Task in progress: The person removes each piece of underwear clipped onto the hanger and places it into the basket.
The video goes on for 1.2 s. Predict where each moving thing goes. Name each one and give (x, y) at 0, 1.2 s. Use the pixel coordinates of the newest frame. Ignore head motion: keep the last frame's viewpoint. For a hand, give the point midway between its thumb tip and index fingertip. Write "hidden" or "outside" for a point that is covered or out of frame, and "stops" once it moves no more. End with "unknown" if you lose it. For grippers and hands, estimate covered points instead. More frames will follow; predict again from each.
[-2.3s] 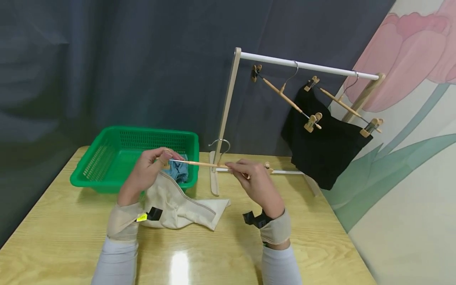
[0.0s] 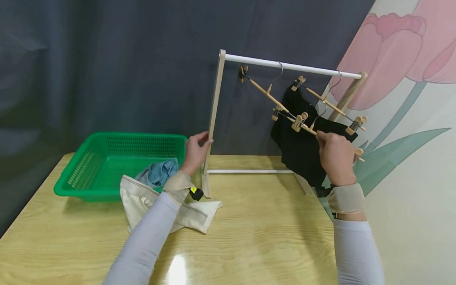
wooden clip hanger: (312, 131) (310, 103)
right hand: (321, 135) (319, 110)

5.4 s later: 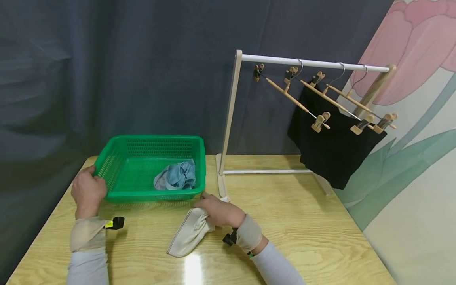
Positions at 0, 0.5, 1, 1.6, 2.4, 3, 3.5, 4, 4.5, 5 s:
cream underwear: (195, 226) (201, 215) (198, 191) (182, 161) (167, 157) (174, 173) (173, 176) (176, 174) (175, 175) (181, 178)
right hand: (205, 215) (215, 199) (216, 175) (204, 147) (187, 143) (184, 161) (183, 172) (186, 180) (184, 180) (224, 186)

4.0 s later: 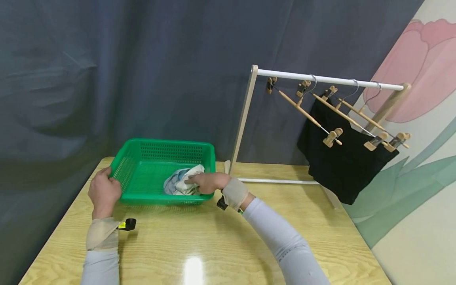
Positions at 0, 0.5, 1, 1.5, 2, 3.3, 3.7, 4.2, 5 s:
cream underwear: (189, 180) (189, 181) (200, 188) stops
wooden clip hanger: (363, 116) (363, 116) (363, 116) (363, 116) (363, 116) (368, 115) (378, 108) (376, 129) (310, 171)
black underwear: (341, 158) (341, 158) (341, 158) (341, 158) (341, 158) (346, 157) (351, 152) (354, 170) (310, 201)
left hand: (114, 172) (115, 171) (117, 169) (173, 149) (224, 153) (241, 149) stops
right hand: (196, 185) (195, 185) (233, 193) (325, 166) (399, 119) (390, 130) (402, 126) (401, 150) (337, 191)

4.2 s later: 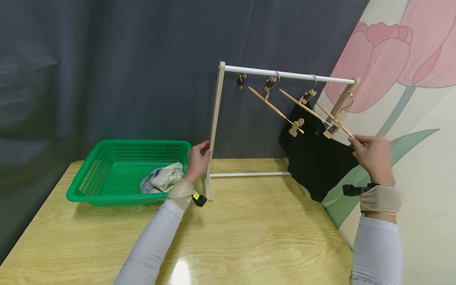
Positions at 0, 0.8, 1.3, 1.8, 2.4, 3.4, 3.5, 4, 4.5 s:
wooden clip hanger: (334, 120) (281, 162) (243, 180) (231, 185) (211, 186) (194, 175) (194, 174) (195, 174) (201, 179)
black underwear: (316, 157) (281, 188) (248, 199) (242, 207) (222, 216) (204, 204) (204, 205) (184, 221) (185, 221)
left hand: (216, 145) (217, 145) (215, 149) (224, 186) (205, 188) (189, 179) (189, 179) (191, 179) (199, 182)
right hand: (355, 137) (304, 177) (271, 191) (260, 194) (242, 183) (238, 171) (239, 171) (238, 166) (212, 182)

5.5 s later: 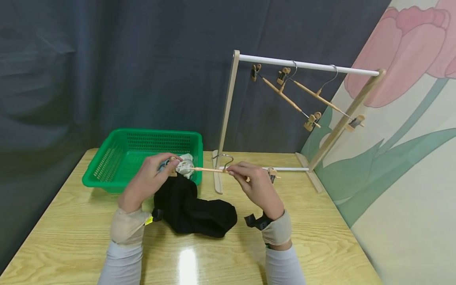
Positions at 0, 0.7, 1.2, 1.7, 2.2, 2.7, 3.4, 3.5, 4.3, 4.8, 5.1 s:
wooden clip hanger: (223, 171) (222, 169) (221, 168) (221, 169) (224, 169) (246, 175) (285, 184) (289, 182) (339, 145) (352, 125) (341, 132)
left hand: (185, 161) (184, 160) (183, 159) (179, 159) (189, 158) (216, 149) (224, 133) (225, 132) (230, 130) stops
right hand: (233, 172) (232, 171) (231, 171) (231, 172) (234, 172) (255, 178) (292, 187) (297, 184) (348, 148) (360, 125) (348, 132)

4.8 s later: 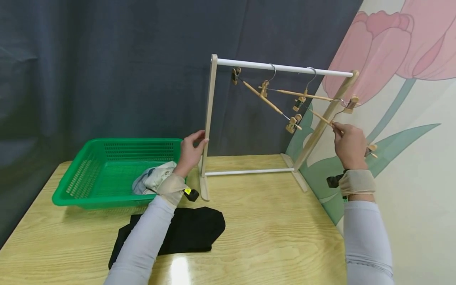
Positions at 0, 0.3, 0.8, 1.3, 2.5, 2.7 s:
wooden clip hanger: (331, 124) (322, 132) (313, 137) (324, 121) (328, 101) (326, 100)
right hand: (338, 124) (328, 132) (321, 138) (336, 127) (334, 99) (332, 102)

